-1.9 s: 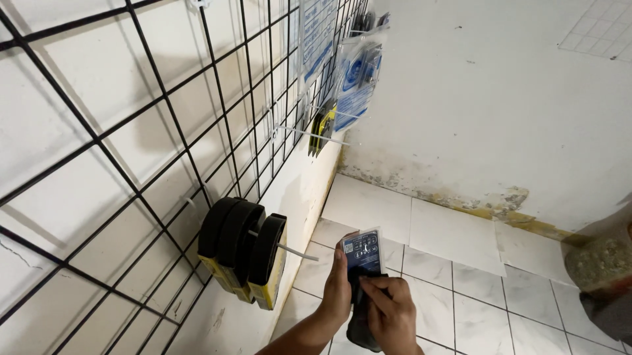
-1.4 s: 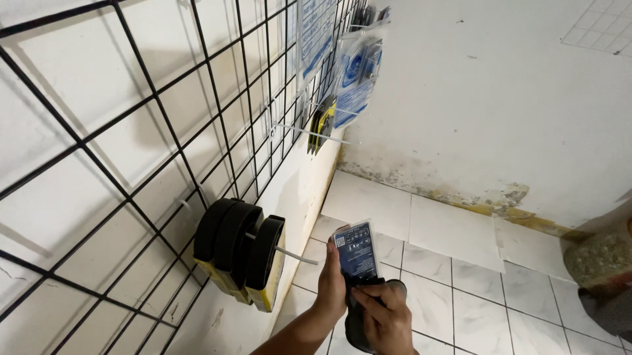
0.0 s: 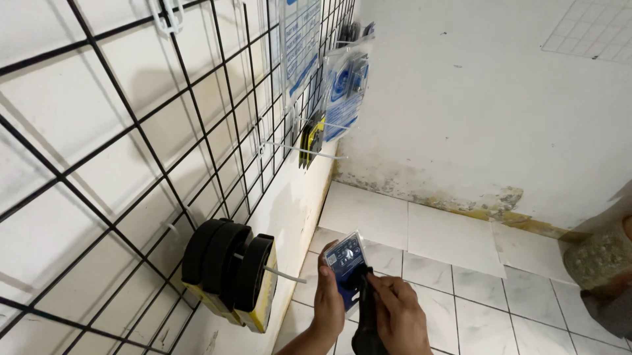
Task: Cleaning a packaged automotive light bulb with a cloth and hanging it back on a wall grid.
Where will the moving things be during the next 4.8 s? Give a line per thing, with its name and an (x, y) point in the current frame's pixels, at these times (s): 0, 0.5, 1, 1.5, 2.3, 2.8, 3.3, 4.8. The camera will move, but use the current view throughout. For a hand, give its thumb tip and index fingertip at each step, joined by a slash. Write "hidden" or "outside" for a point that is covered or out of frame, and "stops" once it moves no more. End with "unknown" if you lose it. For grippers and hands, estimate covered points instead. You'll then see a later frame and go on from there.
blue blister-packed light bulb: (349, 269) (365, 270) (366, 275) (359, 287) (352, 273) (345, 263) (339, 252) (348, 245)
gray and yellow cleaning cloth: (366, 316) (388, 297) (398, 280) (381, 312) (369, 283) (370, 307) (359, 307) (342, 283)
left hand: (321, 267)/(339, 241) (327, 256)/(337, 247) (326, 291)/(375, 269) (341, 289)/(364, 267) (328, 271)/(358, 271) (327, 266)/(345, 246) (312, 253)/(343, 233) (285, 350)/(319, 328)
right hand: (379, 300)/(370, 277) (402, 291)/(399, 278) (405, 267)/(399, 256) (391, 278)/(389, 253) (358, 311)/(372, 273) (391, 281)/(377, 269) (382, 307)/(369, 294) (321, 308)/(337, 268)

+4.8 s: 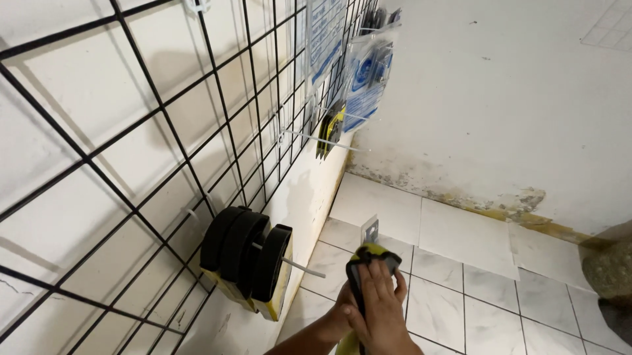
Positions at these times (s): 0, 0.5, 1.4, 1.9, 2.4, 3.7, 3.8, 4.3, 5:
blue blister-packed light bulb: (369, 240) (365, 238) (363, 236) (368, 239) (361, 228) (351, 249) stops
gray and yellow cleaning cloth: (365, 279) (371, 267) (365, 280) (373, 268) (368, 273) (360, 301) (358, 300) (360, 316) (364, 316)
left hand: (304, 341)/(337, 321) (303, 337)/(335, 311) (343, 263)/(367, 230) (346, 276)/(365, 234) (339, 268)/(356, 230) (326, 246)/(350, 228) stops
right hand: (344, 303)/(361, 264) (345, 300)/(361, 261) (342, 305)/(359, 270) (351, 304)/(367, 268) (345, 296)/(360, 264) (356, 324)/(354, 308) (357, 321)/(356, 308) (368, 317)/(364, 311) (374, 315)/(368, 304)

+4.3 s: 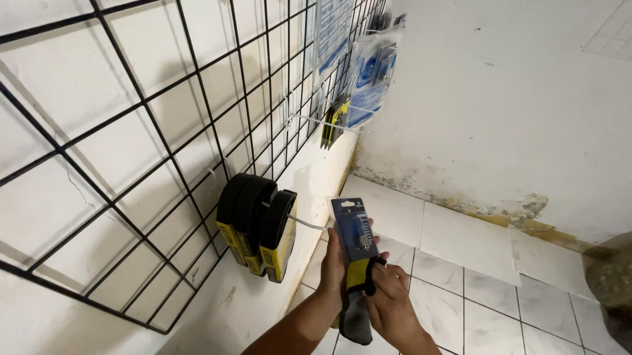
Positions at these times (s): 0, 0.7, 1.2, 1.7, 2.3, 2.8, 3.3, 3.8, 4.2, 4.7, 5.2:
blue blister-packed light bulb: (354, 233) (353, 228) (351, 229) (358, 236) (361, 237) (375, 253) (377, 249) (385, 251) (380, 252) (383, 260) (387, 264)
gray and yellow cleaning cloth: (358, 294) (362, 294) (370, 292) (383, 284) (380, 289) (394, 299) (383, 289) (393, 291) (390, 289) (408, 274) (402, 284)
left hand: (328, 229)/(358, 216) (329, 229)/(355, 213) (326, 232)/(352, 212) (337, 242)/(363, 224) (358, 254)/(338, 226) (366, 267)/(350, 232) (365, 259)/(352, 226) (373, 261)/(363, 227) (373, 263)/(361, 230) (380, 276)/(377, 240) (385, 278)/(384, 243)
right hand: (366, 296)/(363, 290) (372, 293)/(366, 283) (384, 289)/(379, 275) (389, 276)/(395, 255) (390, 279)/(389, 262) (404, 267)/(401, 258) (408, 267)/(403, 258) (417, 259)/(414, 256) (413, 265)/(411, 258) (421, 252)/(420, 243) (414, 251)/(413, 244)

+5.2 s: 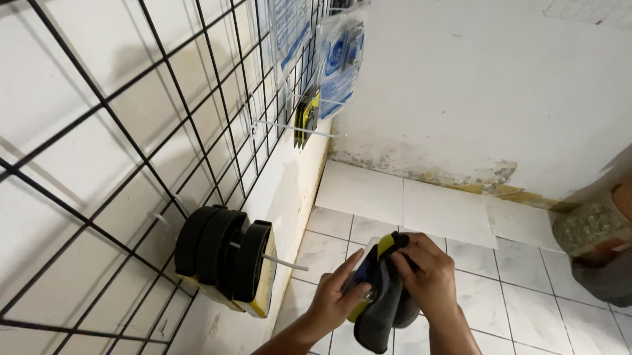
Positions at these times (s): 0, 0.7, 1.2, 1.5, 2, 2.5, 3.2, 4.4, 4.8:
blue blister-packed light bulb: (368, 272) (365, 280) (359, 282) (359, 273) (355, 242) (363, 232) (373, 234) (367, 239) (372, 240)
gray and yellow cleaning cloth: (386, 293) (383, 291) (374, 289) (376, 291) (376, 259) (383, 272) (392, 282) (383, 284) (386, 267)
left hand: (368, 287)/(364, 250) (368, 289)/(364, 252) (362, 287)/(353, 250) (363, 280)/(354, 243) (353, 257)/(337, 224) (355, 246)/(336, 214) (354, 243)/(374, 227) (346, 246)/(365, 233) (349, 246)/(371, 232)
right hand: (395, 255)/(394, 249) (383, 263)/(382, 256) (384, 274)/(375, 261) (387, 271)/(377, 255) (383, 241)/(380, 231) (388, 252)/(389, 242) (392, 263)/(392, 232) (383, 274)/(381, 248) (384, 266)/(384, 238)

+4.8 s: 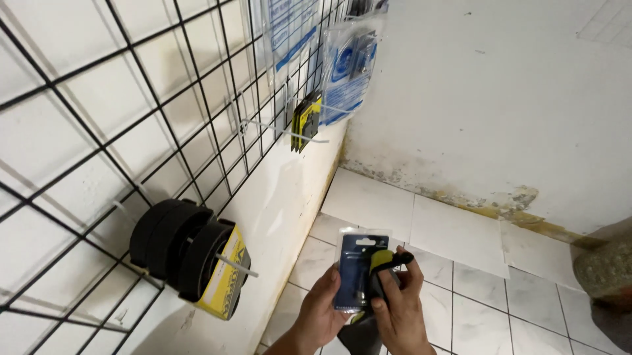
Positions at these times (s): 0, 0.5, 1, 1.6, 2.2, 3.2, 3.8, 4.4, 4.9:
blue blister-packed light bulb: (359, 269) (347, 260) (360, 277) (368, 294) (370, 294) (369, 272) (373, 270) (362, 270) (373, 267)
gray and yellow cleaning cloth: (373, 299) (365, 313) (378, 305) (384, 294) (381, 306) (377, 329) (364, 321) (371, 333) (365, 325)
left hand: (334, 273)/(360, 260) (320, 262)/(349, 256) (336, 280)/(363, 269) (343, 291)/(369, 278) (346, 291)/(369, 281) (345, 278)/(366, 264) (347, 274)/(370, 263) (338, 274)/(359, 261) (339, 289)/(368, 269)
right hand: (370, 298)/(376, 267) (365, 325)/(361, 301) (379, 305)/(379, 285) (388, 307)/(375, 286) (375, 328)/(366, 286) (369, 321)/(389, 273) (367, 316)/(356, 307) (380, 314)/(381, 318) (354, 310)/(362, 281)

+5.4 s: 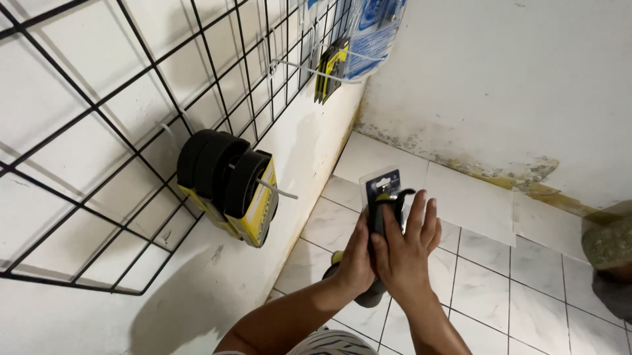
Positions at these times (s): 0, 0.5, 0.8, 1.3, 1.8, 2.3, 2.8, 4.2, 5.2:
blue blister-packed light bulb: (382, 202) (387, 197) (380, 195) (374, 207) (371, 218) (389, 214) (412, 209) (423, 209) (413, 206)
gray and yellow cleaning cloth: (375, 248) (385, 246) (377, 253) (372, 258) (392, 256) (392, 251) (409, 250) (421, 245) (418, 249)
left hand: (357, 223)/(379, 201) (367, 219)/(387, 197) (361, 220)/(377, 195) (348, 217)/(367, 204) (349, 227)/(366, 207) (376, 231)/(383, 210) (396, 223)/(409, 209) (412, 227)/(422, 212) (400, 221)/(409, 203)
right hand: (372, 237)/(384, 206) (376, 231)/(391, 202) (370, 237)/(383, 207) (376, 251)/(366, 236) (407, 242)/(400, 229) (391, 240)/(397, 216) (414, 232)/(420, 216) (424, 228)/(433, 216) (415, 233)/(428, 222)

